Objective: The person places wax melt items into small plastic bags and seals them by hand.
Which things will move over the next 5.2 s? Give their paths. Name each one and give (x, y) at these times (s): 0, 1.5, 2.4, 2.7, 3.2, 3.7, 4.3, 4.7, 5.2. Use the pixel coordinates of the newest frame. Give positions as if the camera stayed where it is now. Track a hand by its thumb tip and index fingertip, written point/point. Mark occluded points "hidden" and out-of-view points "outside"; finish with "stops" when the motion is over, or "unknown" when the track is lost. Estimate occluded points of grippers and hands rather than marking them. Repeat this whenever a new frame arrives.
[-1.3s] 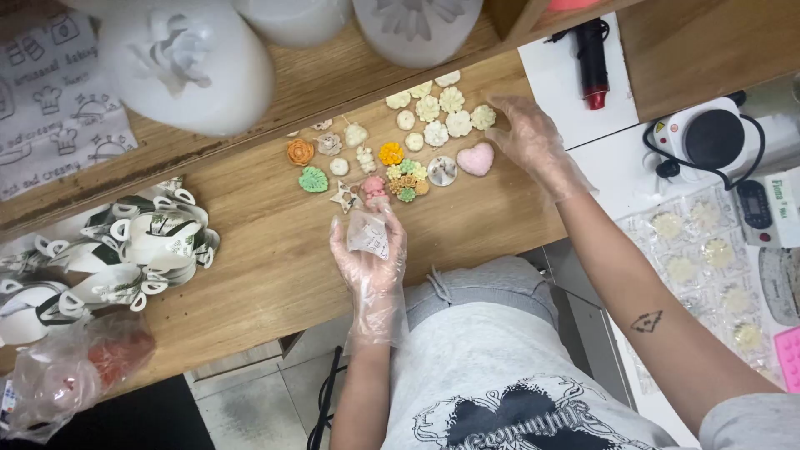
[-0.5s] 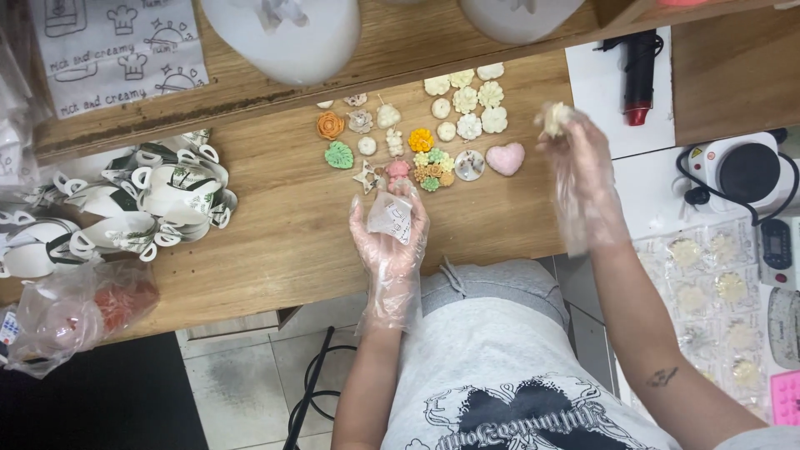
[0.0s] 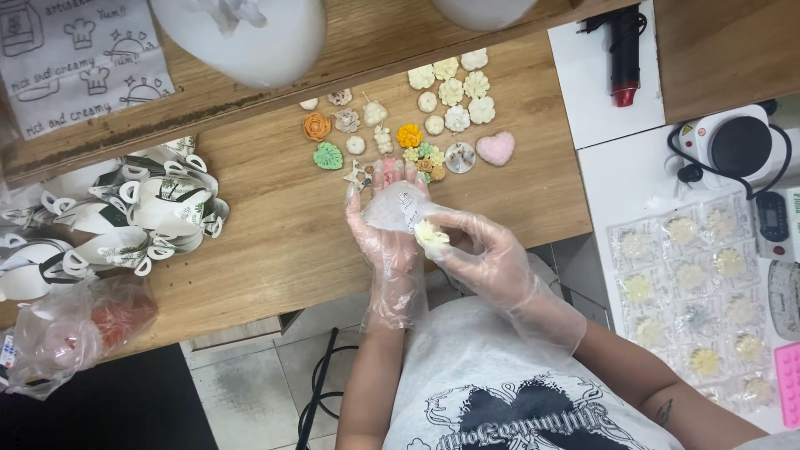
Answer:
cream flower wax melt: (431, 238) (405, 206) (434, 231) (446, 232) hidden hidden hidden hidden hidden
small printed plastic bag: (398, 209) (405, 208) (436, 236) (445, 226) (454, 225) (457, 221) (450, 220) (466, 229) (565, 238)
left hand: (348, 190)/(379, 161) (370, 181)/(386, 131) (414, 210)/(457, 193) (446, 252)/(430, 204) (428, 216)/(428, 201) (415, 209)/(422, 178) (431, 204)/(418, 192) (441, 213)/(432, 192) (515, 269)/(524, 210)
right hand: (436, 252)/(429, 219) (479, 260)/(481, 246) (461, 262)/(441, 216) (455, 226)/(443, 218) (464, 201)/(454, 196) (476, 185)/(467, 179) (459, 203)/(460, 183) (482, 214)/(474, 189) (555, 240)/(545, 232)

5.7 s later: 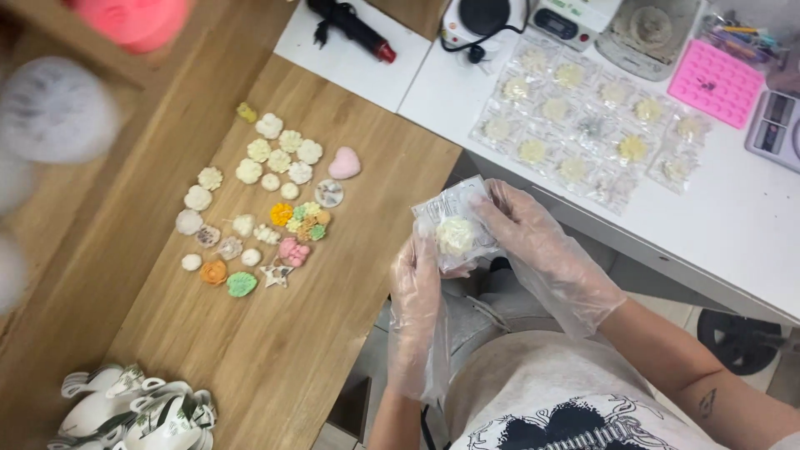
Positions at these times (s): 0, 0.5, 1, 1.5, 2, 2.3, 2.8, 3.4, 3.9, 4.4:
cream flower wax melt: (455, 235) (609, 210) (714, 213) (684, 197) (677, 195) (677, 204) (677, 204) (677, 204) (677, 204) hidden
small printed plastic bag: (456, 228) (616, 209) (714, 212) (686, 196) (677, 194) (677, 204) (677, 204) (677, 204) (677, 204) hidden
left hand: (426, 231)/(447, 224) (566, 204)/(574, 222) (660, 224)/(652, 237) (626, 238)/(625, 251) (599, 241)/(602, 255) (588, 238)/(590, 252) (520, 240)/(525, 245) (413, 278)/(430, 270) (306, 356)/(321, 334) (296, 375)/(306, 351)
right hand: (474, 201)/(458, 201) (618, 202)/(597, 200) (684, 235)/(669, 225) (679, 212)/(673, 207) (675, 205)/(672, 210) (677, 201)/(674, 209) (666, 189)/(662, 201) (618, 151)/(610, 158) (319, 246)/(327, 228) outside

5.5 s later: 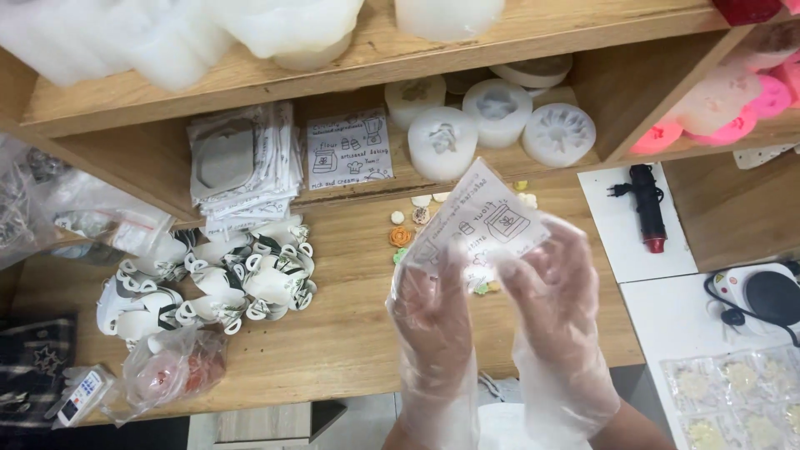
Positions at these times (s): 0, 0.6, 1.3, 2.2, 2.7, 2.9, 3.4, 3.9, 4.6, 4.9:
small printed plastic bag: (475, 228) (497, 274) (525, 294) (472, 279) (465, 286) (471, 293) (472, 302) (469, 311) (468, 273) (471, 307)
left hand: (444, 264)/(452, 240) (495, 266)/(474, 284) (515, 276)/(530, 266) (466, 272)/(455, 229) (468, 281)/(451, 240) (480, 288)/(465, 242) (475, 291)/(465, 240) (476, 295)/(466, 244) (429, 274)/(349, 244) (454, 277)/(452, 238)
right hand: (506, 266)/(530, 224) (520, 274)/(510, 240) (525, 262)/(528, 247) (538, 224)/(527, 225) (531, 257)/(525, 257) (519, 270)/(506, 242) (529, 285)/(515, 257) (517, 293)/(510, 259) (514, 277)/(522, 276) (502, 333)/(492, 321)

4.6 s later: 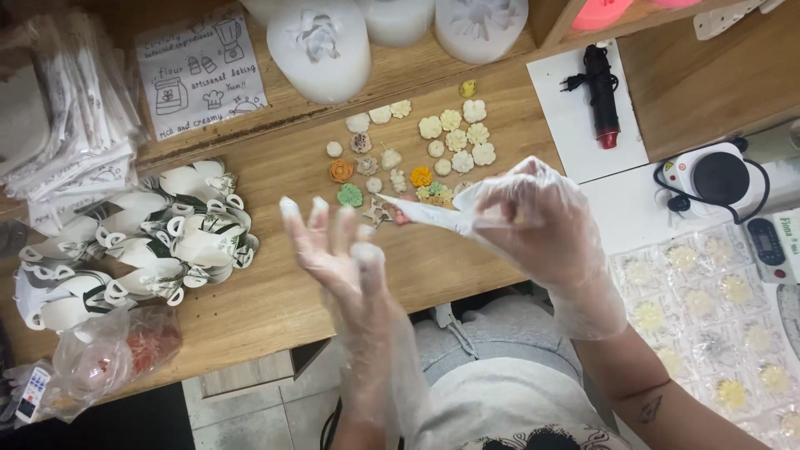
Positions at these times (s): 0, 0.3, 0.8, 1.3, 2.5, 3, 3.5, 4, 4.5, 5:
small printed plastic bag: (431, 215) (440, 252) (448, 247) (438, 241) (466, 241) (471, 227) (469, 208) (456, 203) (431, 220) (420, 229)
left hand: (367, 241)/(279, 212) (406, 232)/(404, 181) (408, 230)/(415, 194) (397, 229)/(407, 198) (440, 220)/(427, 186) (444, 210)/(441, 173) (443, 204)/(436, 178) (431, 200)/(435, 178) (396, 204)/(411, 197) (386, 218)/(399, 210)
right hand: (478, 216)/(487, 214) (473, 277)/(459, 267) (479, 307)/(491, 281) (468, 313)/(474, 268) (482, 286)/(489, 272) (490, 268)/(484, 245) (479, 262)/(469, 226) (463, 262)/(450, 216) (514, 189)/(508, 168) (485, 126)/(501, 118)

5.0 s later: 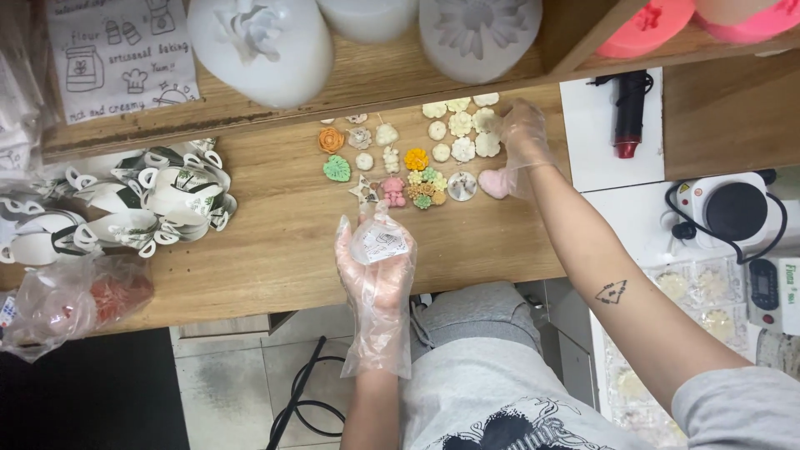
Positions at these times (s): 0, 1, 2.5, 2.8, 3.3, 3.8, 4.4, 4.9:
pale yellow flower wax melt: (485, 120) (432, 260) (393, 243) (410, 243) (443, 237) (449, 217) (429, 214) (415, 256)
small printed plastic bag: (379, 239) (356, 221) (388, 248) (401, 248) (435, 246) (444, 230) (428, 224) (417, 280)
left hand: (343, 223)/(359, 215) (313, 199)/(326, 187) (345, 231)/(368, 180) (371, 240)/(398, 166) (415, 226)/(440, 168) (451, 229)/(482, 193) (424, 230)/(434, 199) (408, 263)/(441, 239)
right hand: (485, 123)/(504, 114) (444, 251)/(433, 236) (402, 272)/(437, 259) (410, 274)/(442, 262) (467, 263)/(483, 247) (474, 246)/(492, 246) (473, 237)/(497, 233) (452, 300)/(430, 287)

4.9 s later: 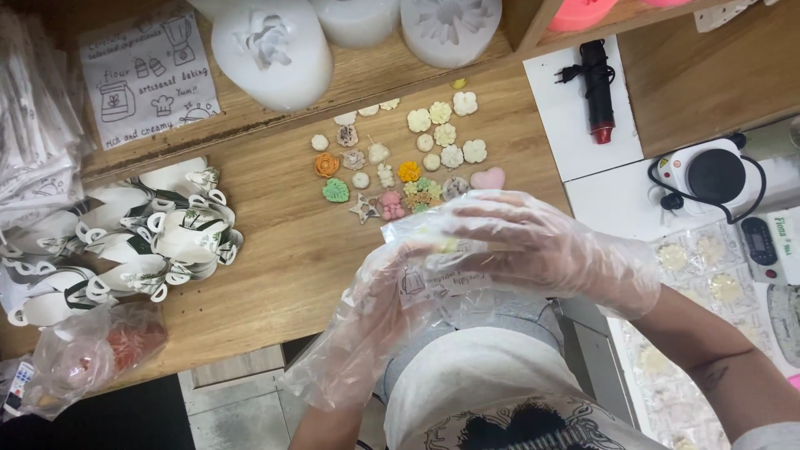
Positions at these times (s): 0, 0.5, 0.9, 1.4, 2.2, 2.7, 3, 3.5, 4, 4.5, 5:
pale yellow flower wax melt: (431, 240) (436, 264) hidden hidden hidden hidden (561, 292) (643, 396) outside outside outside
small printed plastic bag: (438, 260) (435, 263) (430, 281) (438, 283) (436, 288) (530, 249) (547, 296) (629, 390) outside outside outside
left hand: (428, 244)/(453, 222) (392, 286)/(372, 231) (402, 270)/(407, 255) (400, 267)/(406, 241) (425, 278)/(412, 257) (453, 259)/(482, 255) (534, 295)/(545, 272) (621, 360)/(632, 371) outside outside outside
right hand: (474, 275)/(454, 260) (449, 253)/(434, 236) (443, 250)/(434, 251) (459, 243)/(448, 236) (459, 276)/(447, 248) (543, 294)/(556, 262) (558, 357)/(572, 325) (675, 403)/(678, 413) outside outside outside

